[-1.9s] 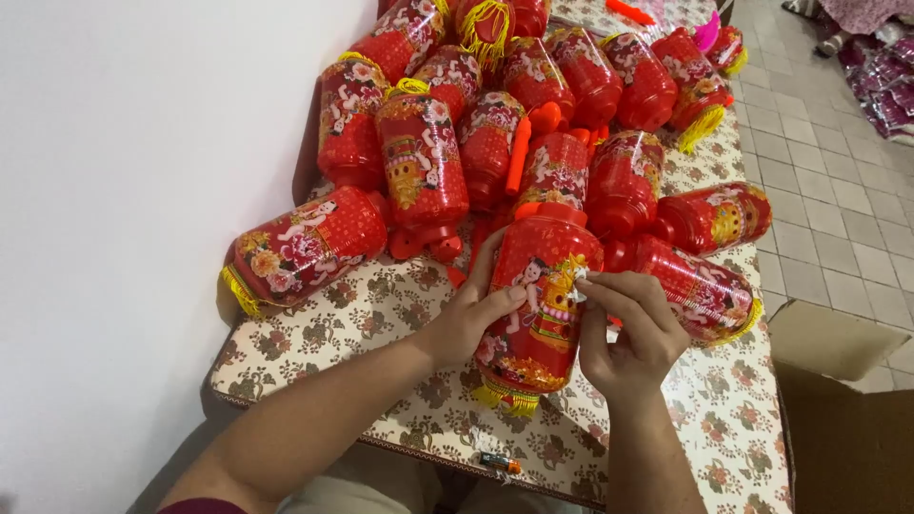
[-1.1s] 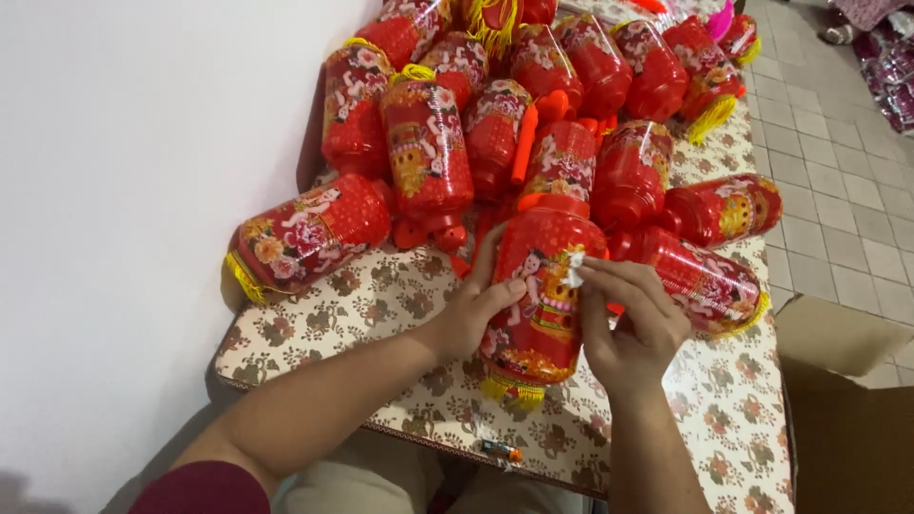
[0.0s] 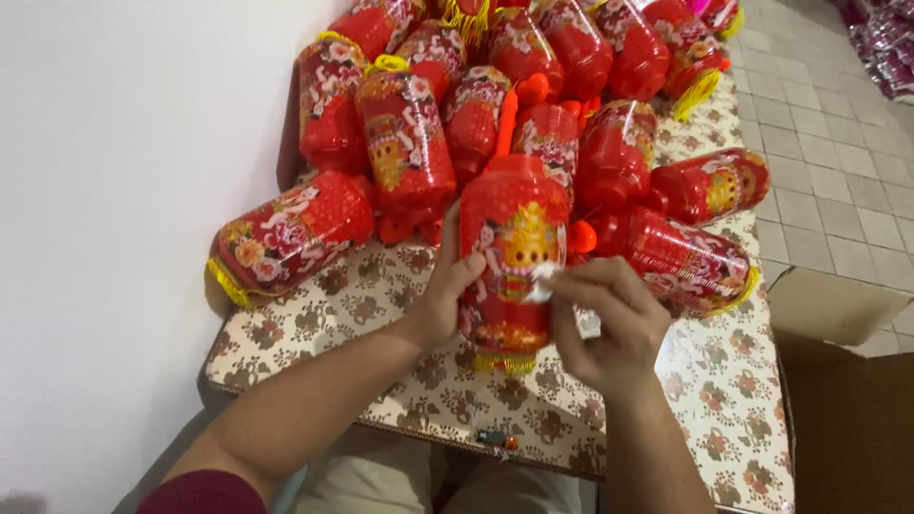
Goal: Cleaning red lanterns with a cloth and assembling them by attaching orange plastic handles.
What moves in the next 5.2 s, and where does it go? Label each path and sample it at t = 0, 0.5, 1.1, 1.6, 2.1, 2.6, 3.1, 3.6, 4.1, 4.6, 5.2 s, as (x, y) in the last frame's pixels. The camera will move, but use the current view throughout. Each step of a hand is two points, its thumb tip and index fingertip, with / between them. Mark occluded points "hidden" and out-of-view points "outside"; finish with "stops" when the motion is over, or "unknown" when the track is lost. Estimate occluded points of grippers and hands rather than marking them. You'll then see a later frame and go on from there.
red lantern with yellow tassel and orange handle: (511, 257) (478, 209) (478, 205) (483, 193) (480, 191) (473, 186) (479, 195) (481, 198) (491, 202) (496, 202) (492, 193)
small white cloth: (543, 281) (525, 286) (544, 267) (525, 282) (476, 305) (505, 334) (547, 261) (527, 272) (517, 292) (531, 280) (546, 266)
left hand: (491, 242)/(483, 175) (465, 224)/(428, 171) (461, 250)/(471, 195) (469, 244)/(481, 200) (477, 232)/(463, 199) (457, 233)/(460, 192) (460, 234)/(465, 192) (472, 230)/(463, 188) (475, 236)/(471, 198) (476, 252)/(499, 214) (464, 241)/(491, 206)
right hand: (563, 288)/(547, 290) (537, 297)/(528, 298) (558, 279)/(548, 273) (524, 292)/(520, 292) (492, 319)/(478, 324) (512, 357)/(522, 380) (540, 276)/(550, 257) (529, 293)/(533, 260) (513, 302)/(512, 269) (530, 304)/(524, 261) (543, 285)/(543, 248)

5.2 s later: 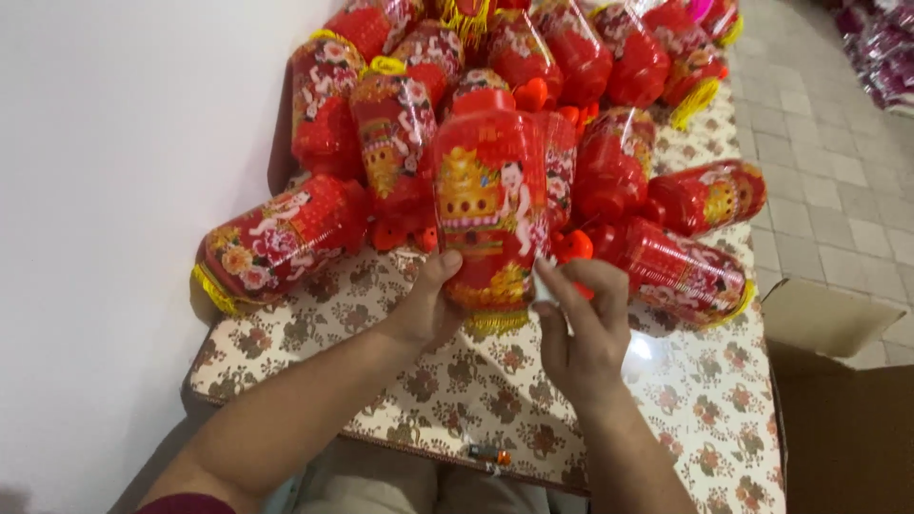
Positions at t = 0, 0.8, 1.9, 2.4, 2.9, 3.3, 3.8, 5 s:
red lantern with yellow tassel and orange handle: (490, 204) (490, 200) (484, 204) (486, 199) (490, 204) (520, 226) (500, 212) (479, 205)
small white cloth: (544, 283) (544, 273) (546, 277) (552, 268) (552, 267) (573, 263) (536, 286) (520, 300)
left hand: (461, 255)/(488, 216) (500, 251)/(473, 211) (476, 257)/(500, 207) (454, 249)/(491, 226) (473, 266)/(493, 223) (488, 295)/(504, 242) (482, 254)/(472, 200) (448, 241)/(453, 198)
right hand: (541, 302)/(541, 264) (550, 288)/(544, 264) (541, 294)/(545, 282) (551, 283)/(555, 268) (556, 284)/(554, 268) (577, 280)/(574, 265) (542, 301)/(532, 295) (509, 307)/(520, 299)

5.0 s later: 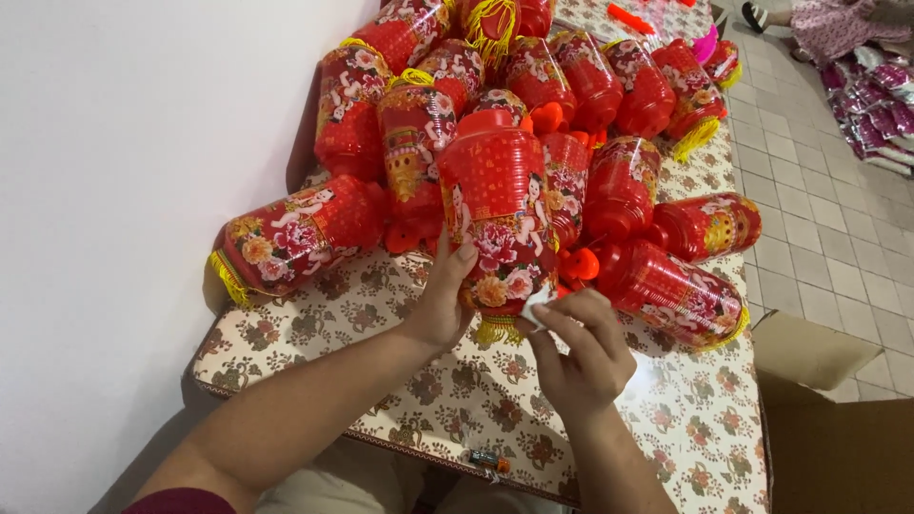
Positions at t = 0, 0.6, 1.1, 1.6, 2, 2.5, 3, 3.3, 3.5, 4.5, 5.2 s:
red lantern with yellow tassel and orange handle: (498, 214) (495, 211) (506, 224) (513, 232) (492, 212) (493, 215) (492, 213) (495, 214) (500, 213) (511, 230) (543, 275)
small white cloth: (536, 307) (556, 288) (549, 291) (550, 281) (548, 286) (542, 300) (551, 299) (545, 301) (570, 279) (583, 280) (564, 304)
left hand: (469, 246)/(471, 206) (454, 242)/(490, 224) (465, 236)/(510, 229) (491, 260)/(515, 279) (487, 284)/(490, 255) (492, 275)/(490, 230) (487, 276)/(490, 225) (494, 283)/(500, 224) (496, 283)/(500, 225) (498, 290)/(519, 289) (529, 312)/(534, 231)
right hand: (524, 313)/(537, 306) (545, 301)/(559, 294) (546, 307)/(548, 296) (553, 300)/(549, 290) (537, 304)/(543, 297) (531, 312)/(541, 309) (537, 310)/(551, 306) (543, 308)/(548, 303) (578, 295)/(575, 277) (589, 300)/(590, 276) (563, 328)/(560, 310)

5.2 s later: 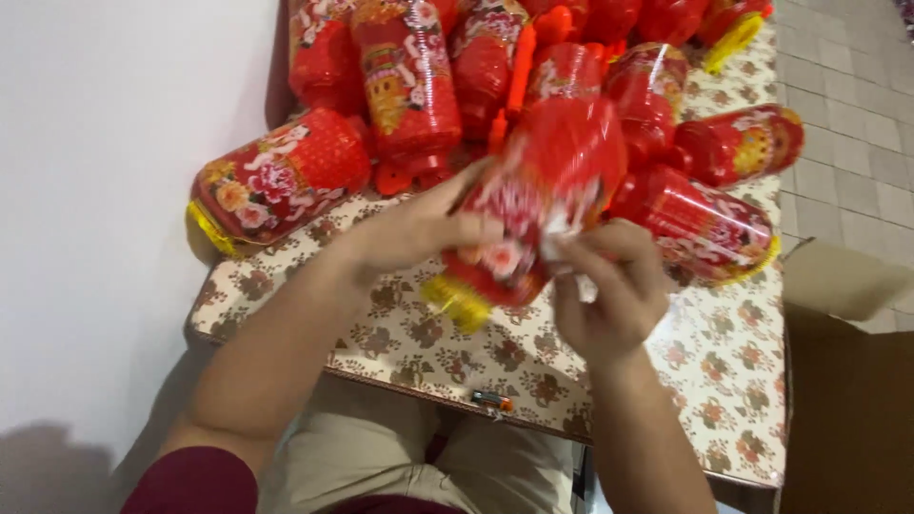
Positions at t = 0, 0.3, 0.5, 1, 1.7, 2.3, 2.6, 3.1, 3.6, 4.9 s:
red lantern with yellow tassel and orange handle: (531, 203) (509, 239) (487, 239) (499, 290) (473, 346) (482, 349) (477, 343) (470, 339) (469, 373) (438, 349)
small white cloth: (558, 236) (538, 237) (539, 231) (535, 251) (514, 355) (461, 351) (523, 333) (518, 327) (536, 330) (498, 346)
left hand: (511, 245)/(523, 154) (484, 320)/(514, 214) (451, 321)/(489, 212) (448, 355)/(501, 235) (434, 410)/(424, 306) (451, 421)/(446, 339) (446, 395)/(440, 357) (450, 413)/(408, 342) (451, 492)/(438, 330) (428, 399)/(396, 289)
right hand: (557, 262)/(554, 244) (533, 257)/(531, 255) (535, 249)/(532, 244) (545, 261)/(544, 247) (511, 372)/(512, 361) (465, 374)/(459, 361) (526, 349)/(523, 335) (526, 346)/(519, 333) (542, 356)/(544, 324) (495, 358)/(505, 352)

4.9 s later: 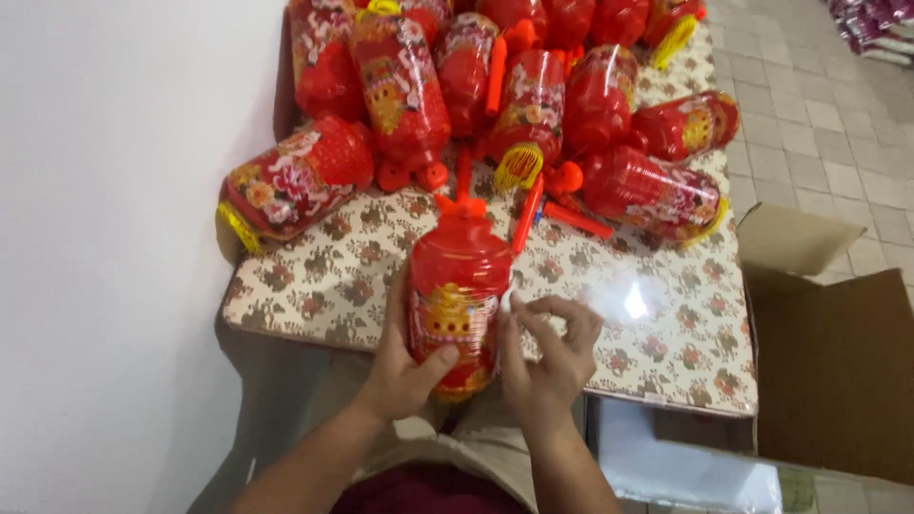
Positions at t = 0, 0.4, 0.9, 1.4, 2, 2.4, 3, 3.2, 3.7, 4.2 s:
red lantern with yellow tassel and orange handle: (458, 304) (471, 317) (466, 325) (463, 329) (466, 345) (468, 337) (464, 310) (468, 322) (471, 321) (466, 286)
small white cloth: (507, 300) (497, 298) (508, 294) (498, 298) (506, 294) (507, 290) (483, 301) (506, 278) (503, 266) (498, 285)
left hand: (454, 344)/(417, 259) (444, 336)/(437, 269) (430, 337)/(427, 274) (446, 351)/(431, 277) (456, 360)/(445, 262) (458, 335)/(452, 261) (455, 273)/(439, 236) (466, 297)/(450, 247) (453, 304)/(453, 254) (437, 283)/(417, 232)
right hand: (505, 312)/(514, 304) (481, 310)/(491, 307) (506, 306)/(510, 296) (505, 314)/(502, 295) (519, 311)/(511, 288) (520, 306)/(512, 286) (496, 318)/(485, 303) (521, 293)/(510, 272) (512, 280)/(503, 261) (505, 305)/(499, 280)

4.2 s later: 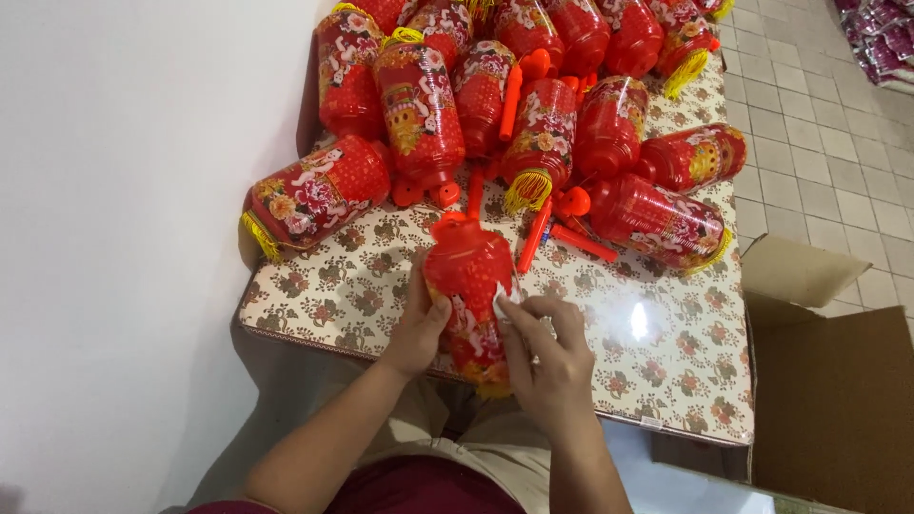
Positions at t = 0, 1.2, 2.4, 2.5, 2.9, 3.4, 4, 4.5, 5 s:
red lantern with yellow tassel and orange handle: (473, 300) (500, 293) (487, 298) (487, 304) (481, 314) (482, 315) (486, 312) (486, 311) (476, 303)
small white cloth: (504, 303) (546, 287) (508, 279) (533, 269) (522, 276) (510, 285) (544, 270) (528, 272) (488, 296)
left hand: (446, 297)/(429, 245) (501, 346)/(471, 247) (487, 301)/(483, 229) (479, 298)/(481, 231) (471, 292)/(486, 238) (474, 301)/(471, 250) (490, 320)/(480, 252) (494, 319)/(489, 253) (458, 312)/(466, 243)
right hand: (509, 322)/(505, 298) (552, 300)/(548, 285) (510, 290)/(500, 291) (550, 283)/(539, 268) (535, 296)/(521, 273) (511, 305)/(515, 295) (554, 297)/(552, 262) (532, 309)/(531, 268) (488, 345)/(495, 296)

